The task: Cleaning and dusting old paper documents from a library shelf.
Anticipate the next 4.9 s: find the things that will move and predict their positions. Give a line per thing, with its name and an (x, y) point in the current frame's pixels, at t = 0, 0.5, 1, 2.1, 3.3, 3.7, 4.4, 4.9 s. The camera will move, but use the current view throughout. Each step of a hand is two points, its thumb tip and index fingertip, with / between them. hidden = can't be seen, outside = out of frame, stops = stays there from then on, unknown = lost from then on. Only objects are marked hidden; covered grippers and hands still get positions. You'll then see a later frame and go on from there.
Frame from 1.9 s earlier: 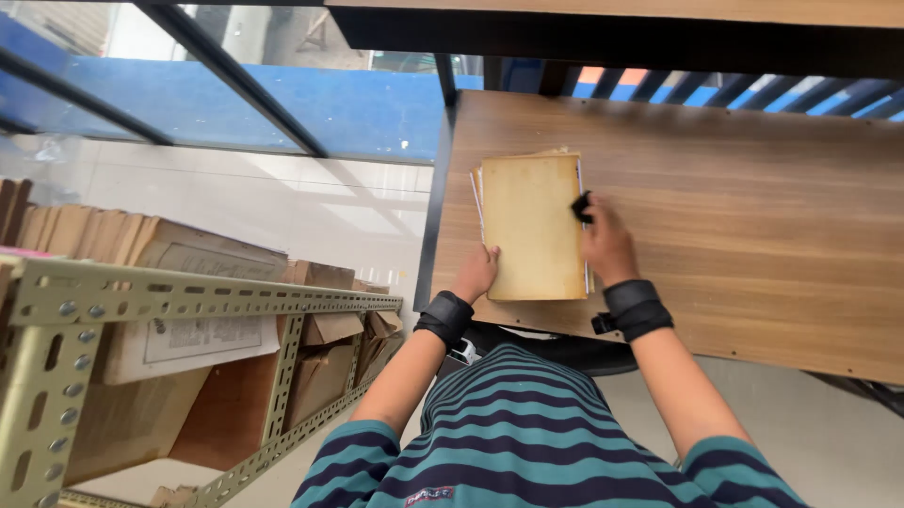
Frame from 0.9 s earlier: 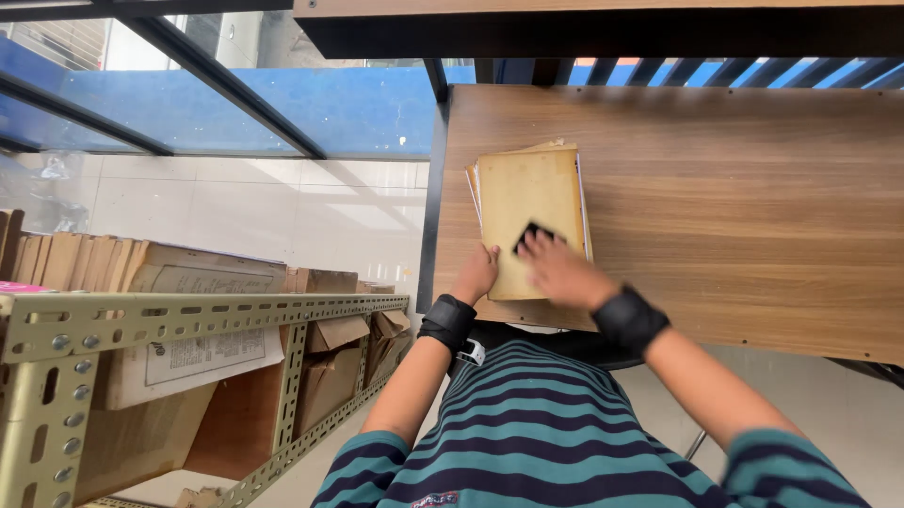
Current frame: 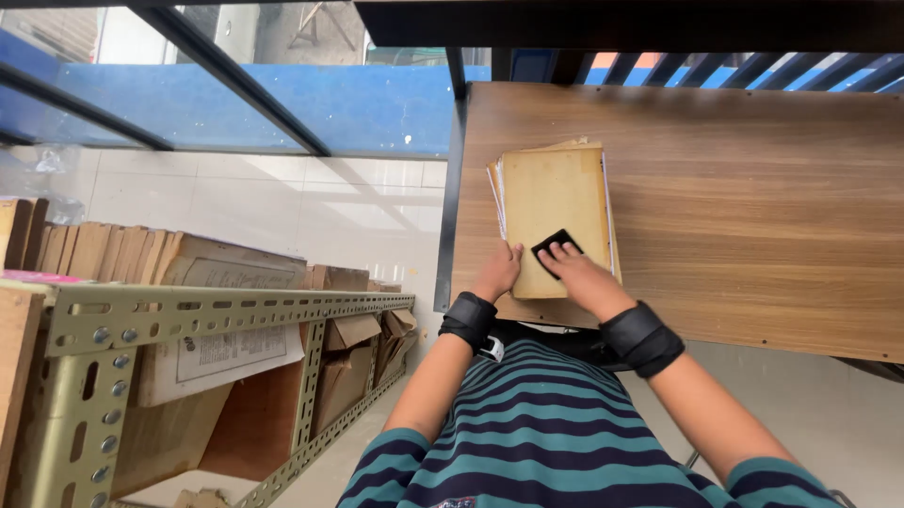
small black cleaning pad: (557, 251) (519, 173) (597, 174) (592, 170) (663, 248) stops
yellowed booklet with short title: (557, 222) (557, 222) (557, 222) (557, 222) (575, 213) (566, 252) (550, 249) (560, 226)
left hand: (520, 245)/(508, 251) (515, 243)/(506, 249) (516, 242)/(508, 245) (501, 250)/(497, 253) (587, 277)/(564, 276) (561, 284)/(550, 276) (499, 294)/(493, 253) (526, 308)/(511, 274)
right hand: (570, 276)/(541, 251) (529, 193)/(507, 172) (602, 206)/(582, 171) (580, 200)/(579, 175) (566, 230)/(564, 233) (594, 253)/(583, 241) (583, 301)/(594, 264) (598, 266)/(597, 246)

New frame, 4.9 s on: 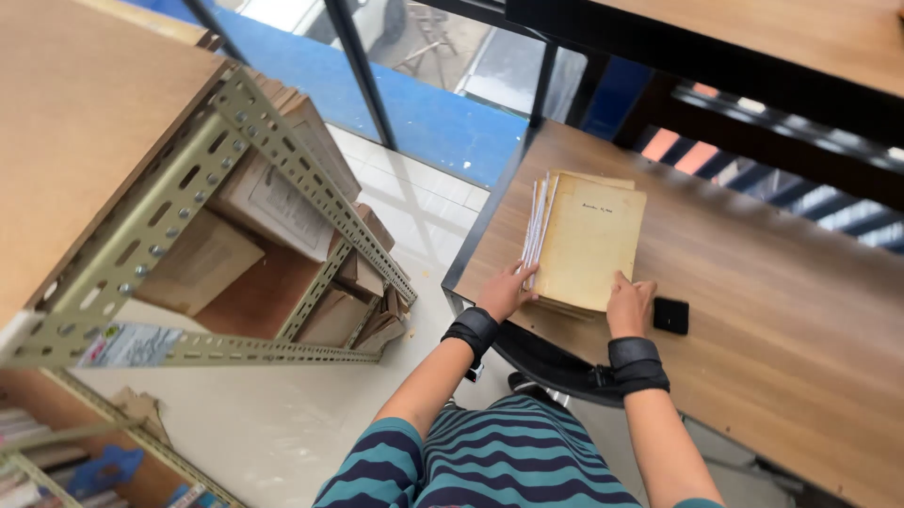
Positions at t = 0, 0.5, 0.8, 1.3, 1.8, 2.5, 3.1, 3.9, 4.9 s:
yellowed booklet with short title: (590, 244) (591, 230) (582, 222) stops
yellowed booklet with printed text page: hidden hidden hidden hidden hidden (10, 296) (33, 272) (34, 350) (364, 462)
left hand: (537, 298)/(536, 262) (542, 294)/(541, 279) (476, 330)/(472, 320) (281, 507)/(282, 485) (133, 502)/(142, 484) (7, 324)/(13, 324) (51, 282)/(44, 290) (1, 381)/(8, 369) (305, 421)/(313, 407)
right hand: (614, 285)/(618, 269) (623, 269)/(626, 274) (594, 291)/(601, 279) (403, 425)/(400, 411) (261, 427)/(268, 413) (201, 347)/(204, 340) (224, 350)/(237, 343) (124, 364)/(155, 314) (405, 467)/(413, 451)

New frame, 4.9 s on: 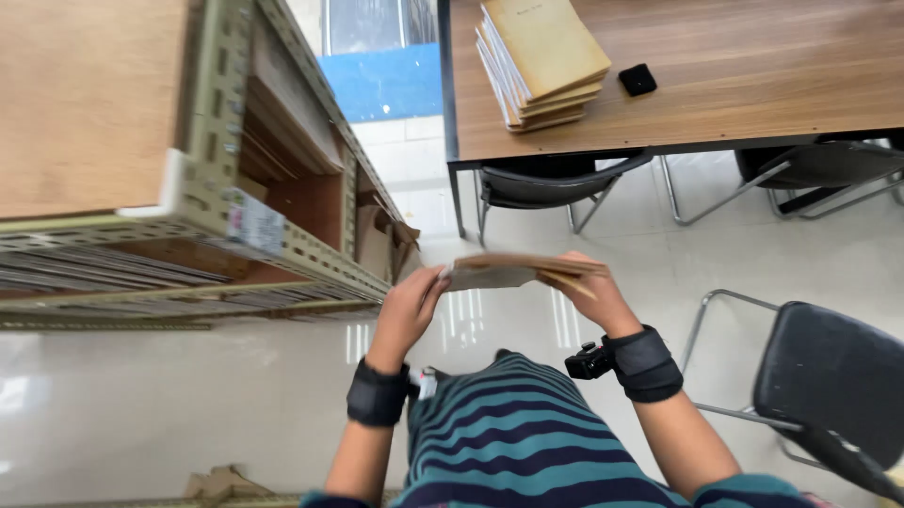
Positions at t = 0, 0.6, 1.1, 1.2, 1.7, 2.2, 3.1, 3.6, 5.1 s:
small black cleaning pad: (637, 80) (637, 80) (637, 80) (637, 80) (637, 80) (637, 80) (637, 80) (619, 65) (560, 31)
yellowed booklet with printed text page: (520, 271) (597, 164) (598, 34) (585, 27) (542, 63) (547, 61) (544, 52) stops
left hand: (441, 281)/(440, 267) (542, 167)/(532, 167) (553, 52)/(543, 64) (545, 47)/(536, 61) (513, 63)/(477, 66) (525, 48)/(500, 60) (548, 41)/(530, 12) (556, 54)/(545, 31) (552, 62)/(542, 33)
right hand: (545, 280)/(543, 265) (625, 190)/(630, 183) (625, 45)/(632, 43) (611, 34)/(616, 30) (557, 55)/(572, 39) (565, 50)/(569, 86) (587, 40)/(596, 43) (621, 72)/(622, 64) (547, 72)/(543, 36)

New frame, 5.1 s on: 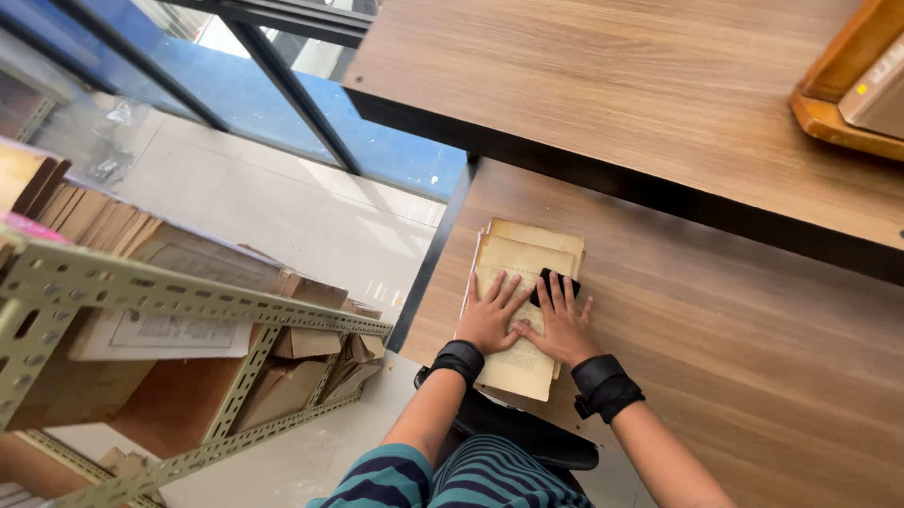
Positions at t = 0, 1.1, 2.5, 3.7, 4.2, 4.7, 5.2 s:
small black cleaning pad: (555, 289) (550, 304) (550, 308) (536, 368) (552, 288) (522, 326) (534, 314)
left hand: (523, 323)/(528, 287) (525, 329)/(528, 289) (522, 326)/(522, 293) (505, 315)/(525, 297) (500, 316)/(511, 294) (500, 309)/(511, 288) (508, 324)/(509, 287)
right hand: (515, 327)/(540, 278) (527, 323)/(538, 289) (542, 324)/(540, 290) (491, 402)/(526, 355) (512, 314)/(544, 270) (500, 360)/(515, 312) (513, 335)/(522, 302)

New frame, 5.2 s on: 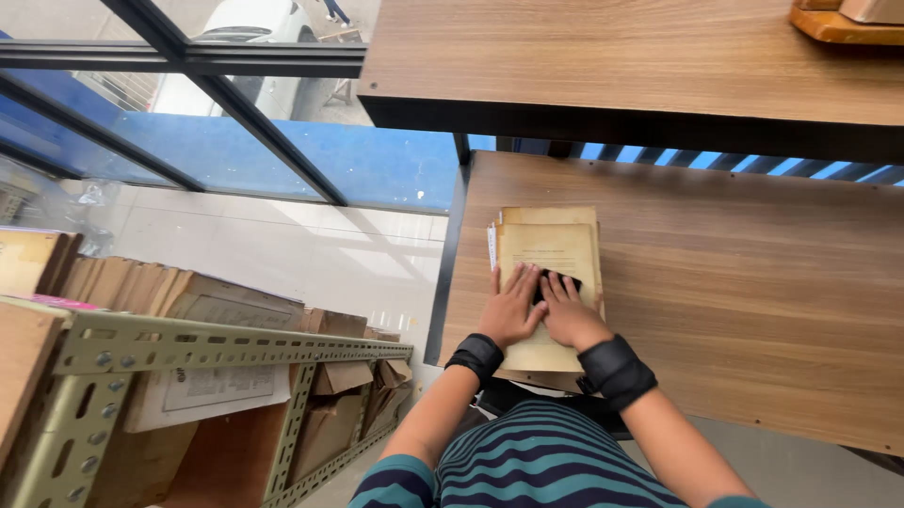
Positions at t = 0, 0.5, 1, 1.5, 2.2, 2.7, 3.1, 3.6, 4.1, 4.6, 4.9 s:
small black cleaning pad: (558, 288) (567, 253) (573, 308) (565, 322) (566, 347) (519, 244) (567, 276) (568, 247) (565, 330) (575, 288) (581, 328)
left hand: (542, 300)/(532, 266) (537, 296)/(535, 274) (529, 297)/(535, 276) (524, 297)/(534, 277) (538, 299)/(536, 280) (520, 300)/(528, 281) (518, 299)/(527, 288) (517, 300)/(527, 289) (515, 298)/(529, 277) stops
right hand: (545, 312)/(544, 279) (562, 272)/(558, 238) (577, 330)/(563, 294) (577, 349)/(551, 312) (584, 380)/(550, 339) (517, 269)/(510, 231) (575, 300)/(552, 265) (564, 271)/(556, 237) (564, 355)/(560, 317) (570, 299)/(572, 301) (586, 338)/(586, 326)

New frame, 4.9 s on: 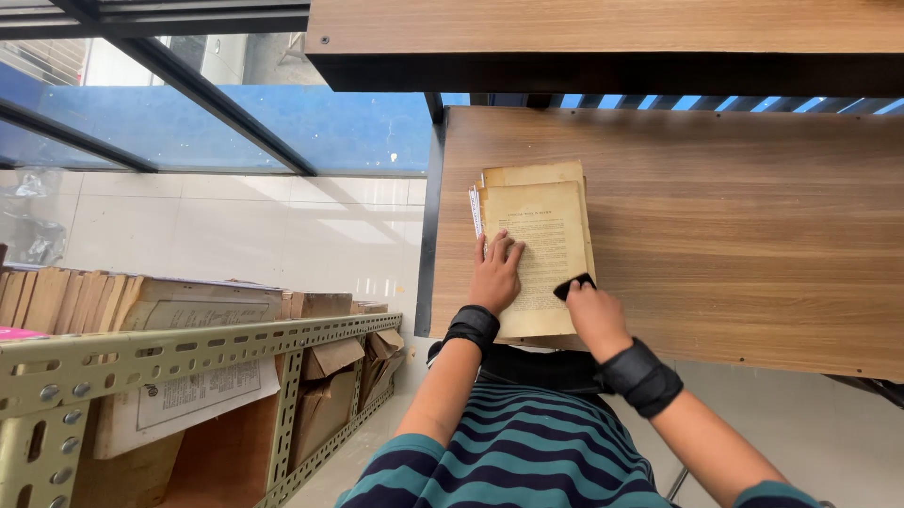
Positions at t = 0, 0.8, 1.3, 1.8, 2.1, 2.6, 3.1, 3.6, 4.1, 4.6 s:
small black cleaning pad: (575, 289) (557, 269) (564, 298) (557, 208) (549, 277) (539, 303) (562, 196) (573, 305) (557, 227) (541, 229)
left hand: (510, 265)/(520, 243) (510, 264)/(519, 245) (510, 265)/(520, 245) (504, 266)/(519, 243) (502, 266)/(514, 243) (501, 265)/(514, 243) (503, 273)/(518, 256) (505, 271)/(516, 260) stops
right hand: (580, 300)/(580, 287) (540, 311)/(545, 262) (550, 342)/(551, 290) (532, 251)/(544, 200) (540, 334)/(534, 272) (532, 352)/(524, 300) (543, 231)/(549, 187) (563, 354)/(558, 300) (542, 270)/(544, 220) (544, 246)/(527, 219)

